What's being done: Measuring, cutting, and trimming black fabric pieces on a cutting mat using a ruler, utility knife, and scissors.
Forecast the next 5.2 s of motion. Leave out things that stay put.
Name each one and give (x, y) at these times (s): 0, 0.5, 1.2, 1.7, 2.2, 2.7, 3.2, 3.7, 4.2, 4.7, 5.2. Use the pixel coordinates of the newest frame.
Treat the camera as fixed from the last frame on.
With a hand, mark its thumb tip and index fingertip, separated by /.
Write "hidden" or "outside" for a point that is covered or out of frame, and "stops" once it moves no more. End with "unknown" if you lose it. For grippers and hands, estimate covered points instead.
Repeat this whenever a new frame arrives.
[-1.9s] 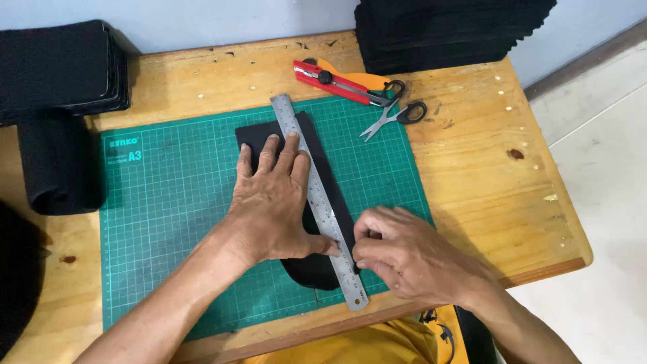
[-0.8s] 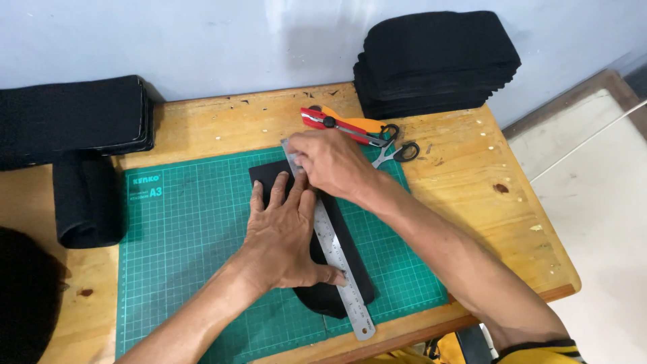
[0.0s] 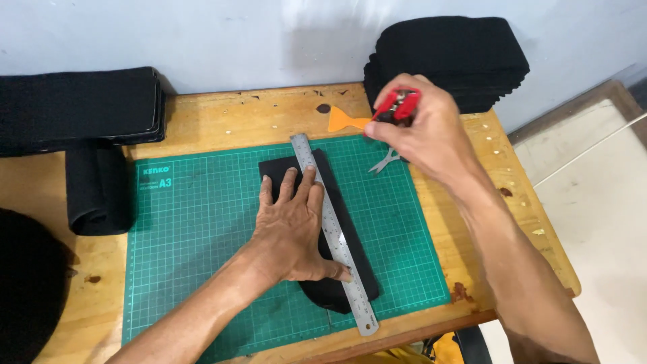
red utility knife: (396, 107) (422, 226) (357, 190) (345, 180) (328, 179) (327, 184) (343, 216) (362, 261) (386, 312) (397, 339) (423, 292)
right hand: (366, 131)/(379, 114) (410, 240)/(416, 212) (354, 207)/(344, 165) (344, 195)/(333, 156) (330, 200)/(328, 156) (329, 206)/(325, 160) (341, 235)/(337, 189) (361, 284)/(355, 233) (393, 345)/(371, 276) outside/(385, 303) (421, 320)/(409, 251)

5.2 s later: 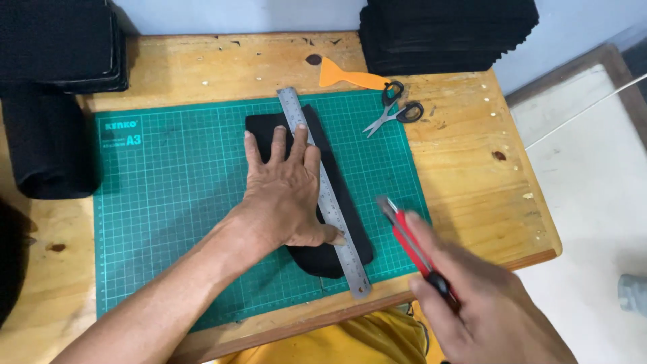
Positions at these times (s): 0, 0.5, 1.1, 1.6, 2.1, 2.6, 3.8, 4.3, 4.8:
red utility knife: (420, 255) (336, 137) (327, 137) (328, 157) (361, 238) (386, 300) (347, 140) (375, 139) (385, 116)
thin black fabric strip: hidden hidden hidden hidden (348, 210) (348, 210) (348, 210) (348, 210) (441, 271)
right hand: (417, 282)/(407, 213) (331, 154)/(323, 112) (329, 157)/(321, 111) (336, 179)/(323, 129) (367, 266)/(353, 210) (389, 333)/(378, 260) (357, 172)/(344, 128) (362, 183)/(366, 149) (456, 293)/(451, 300)

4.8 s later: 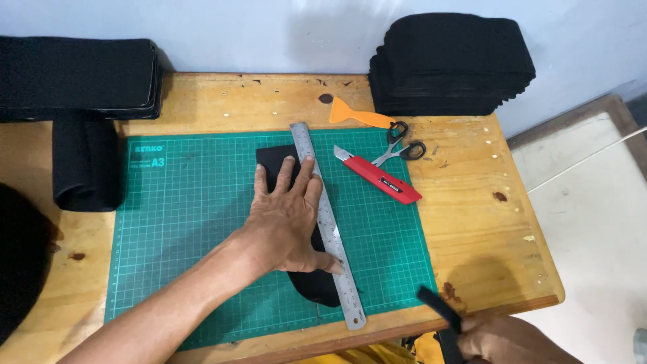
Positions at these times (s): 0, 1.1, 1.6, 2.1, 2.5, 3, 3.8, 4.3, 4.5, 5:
steel ruler: (328, 224) (346, 163) (355, 148) stops
black fabric piece: (315, 237) (287, 191) (293, 184) (269, 159) (273, 131) (267, 128) (260, 205) (273, 196) (270, 194) (252, 180)
orange plastic scraper: (353, 114) (353, 114) (353, 114) (353, 114) (353, 114) (353, 114) (353, 114) (345, 109) (340, 101) (241, 149)
left hand: (344, 274)/(320, 174) (268, 179)/(271, 160) (259, 159)/(247, 150) (225, 139)/(209, 131) (221, 130)/(205, 120) (217, 125)/(200, 125) (229, 156)/(243, 142) (259, 165)/(247, 143) (253, 156)/(242, 143) (218, 142)/(206, 131)
right hand: (456, 331)/(450, 337) (365, 200)/(350, 189) (307, 198)/(312, 188) (326, 196)/(324, 189) (344, 162)/(347, 134) (340, 168)/(337, 140) (382, 124)/(371, 114) (366, 121)/(361, 117) (360, 115)/(361, 112) (267, 155)/(265, 151)

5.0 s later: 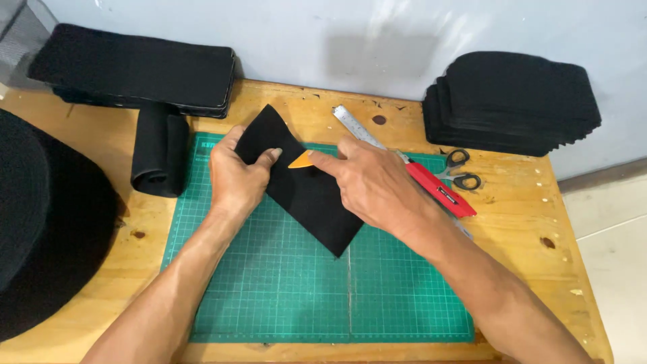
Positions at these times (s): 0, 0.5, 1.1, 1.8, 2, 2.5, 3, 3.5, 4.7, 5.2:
black fabric piece: (303, 190) (318, 219) (320, 225) (322, 223) (323, 224) (312, 228) (317, 230) (310, 218) (304, 208) (307, 239)
orange plastic scraper: (304, 161) (333, 200) (346, 217) (314, 153) (327, 164) (314, 204) (283, 162) (317, 226) (303, 219) (272, 174)
left hand: (279, 151)/(270, 140) (310, 189)/(288, 142) (357, 306)/(351, 259) (356, 316)/(347, 262) (358, 319)/(347, 262) (358, 320)/(347, 260) (356, 320)/(346, 261) (354, 325)/(343, 253) (351, 326)/(342, 254) (348, 327)/(344, 258)
right hand: (329, 170)/(325, 166) (339, 219)/(348, 221) (353, 239)/(345, 213) (322, 162)/(316, 150) (338, 176)/(331, 169) (326, 219)/(317, 201) (296, 176)/(288, 163) (332, 241)/(319, 222) (317, 233)/(306, 215) (283, 188)/(277, 172)

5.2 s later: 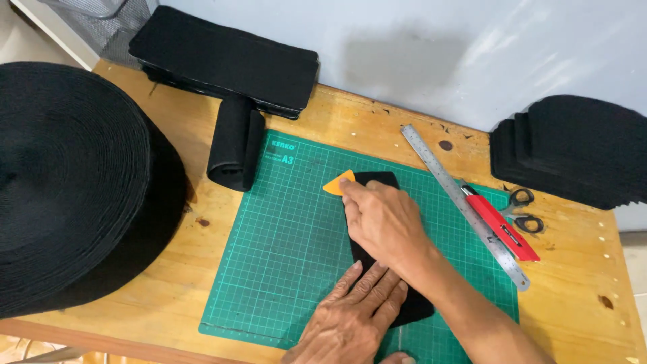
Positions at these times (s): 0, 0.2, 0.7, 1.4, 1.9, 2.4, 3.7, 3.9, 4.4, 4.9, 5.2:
black fabric piece: (370, 257) (380, 251) (379, 235) (386, 246) (381, 243) (393, 242) (386, 269) (392, 268) (377, 257) (379, 258) (382, 261)
orange plastic scraper: (341, 184) (337, 170) (393, 252) (389, 176) (399, 215) (413, 186) (466, 277) (461, 284) (397, 265) (387, 187) (384, 172)
left hand: (411, 358)/(405, 283) (413, 360)/(404, 283) (416, 360)/(405, 281) (419, 359)/(406, 283) (418, 361)/(404, 283) (403, 328)/(408, 276) (393, 305)/(361, 264) (407, 322)/(386, 281) (408, 343)/(392, 306) (407, 338)/(390, 304) (405, 337)/(391, 302)
right hand: (348, 199)/(342, 181) (347, 181)/(340, 173) (400, 277)/(391, 247) (399, 186)/(389, 175) (405, 235)/(398, 212) (418, 197)/(416, 174) (469, 302)/(470, 275) (467, 312)/(462, 281) (402, 291)/(397, 261) (391, 202)/(384, 187) (393, 185)/(383, 174)

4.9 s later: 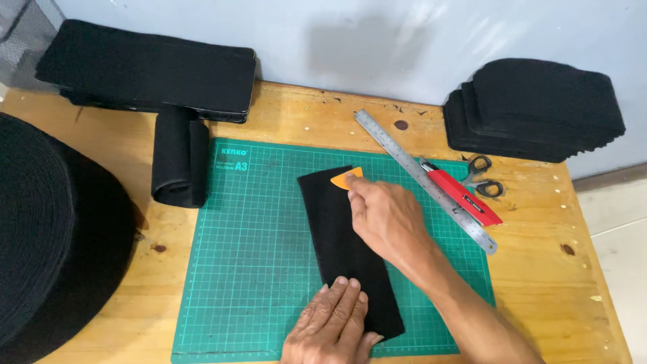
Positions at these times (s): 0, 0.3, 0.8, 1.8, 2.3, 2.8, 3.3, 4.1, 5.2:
black fabric piece: (349, 253) (352, 255) (347, 248) (349, 257) (354, 258) (356, 264) (344, 250) (343, 234) (341, 263)
orange plastic scraper: (349, 179) (343, 165) (373, 270) (338, 189) (334, 179) (342, 187) (355, 257) (324, 252) (307, 191)
right hand: (354, 193)/(347, 179) (353, 176)/(343, 166) (378, 295)/(371, 262) (346, 201)/(336, 187) (345, 190)/(333, 178) (352, 201)/(341, 186) (365, 278)/(350, 252) (336, 269)/(321, 248) (317, 206)/(305, 189)

